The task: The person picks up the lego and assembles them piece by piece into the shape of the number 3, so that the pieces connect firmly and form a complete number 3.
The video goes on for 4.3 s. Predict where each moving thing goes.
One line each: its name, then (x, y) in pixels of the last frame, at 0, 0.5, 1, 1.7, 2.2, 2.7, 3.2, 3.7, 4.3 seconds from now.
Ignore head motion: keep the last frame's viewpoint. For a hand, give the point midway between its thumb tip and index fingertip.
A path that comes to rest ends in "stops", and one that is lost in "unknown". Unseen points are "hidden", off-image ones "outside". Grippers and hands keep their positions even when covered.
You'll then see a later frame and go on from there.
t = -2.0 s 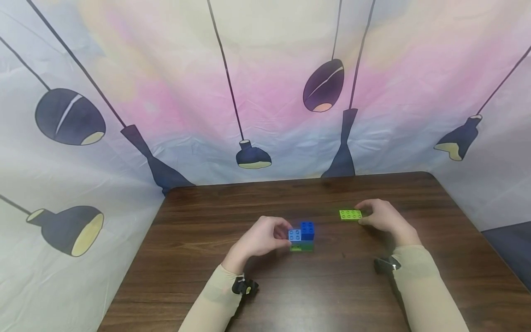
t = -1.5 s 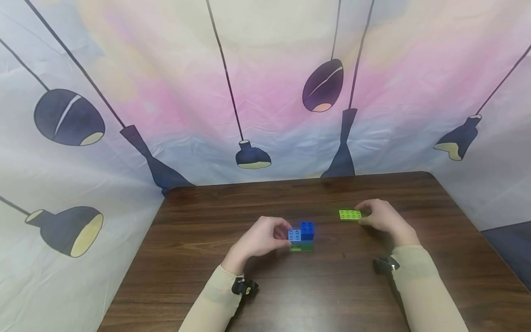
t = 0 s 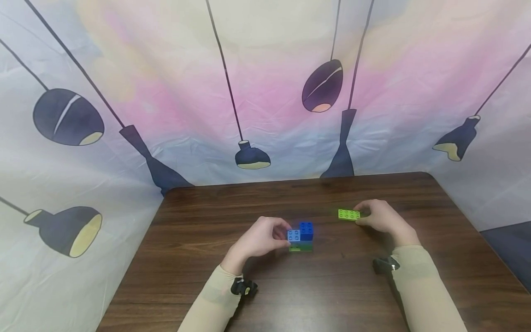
lime green flat lego plate: (348, 215) (345, 213) (338, 212) (326, 213) (319, 215) (314, 218) (306, 221) (303, 225) (301, 226)
right hand: (349, 217) (345, 217) (339, 215) (329, 218) (321, 221) (315, 224) (308, 227) (304, 229) (302, 229)

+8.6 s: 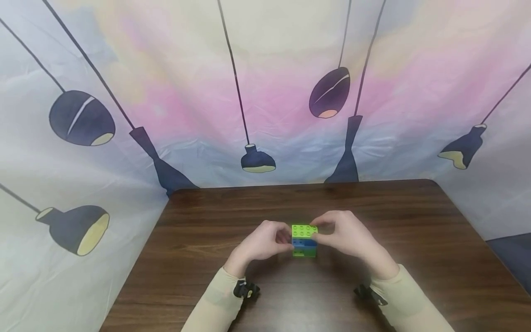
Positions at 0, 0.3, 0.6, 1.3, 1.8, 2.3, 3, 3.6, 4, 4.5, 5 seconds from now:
lime green flat lego plate: (304, 231) (305, 230) (305, 231) (305, 230) (305, 231) (305, 232) (305, 230) (305, 221) (305, 216) stops
right hand: (305, 233) (305, 232) (305, 232) (305, 232) (307, 237) (309, 244) (309, 244) (309, 238) stops

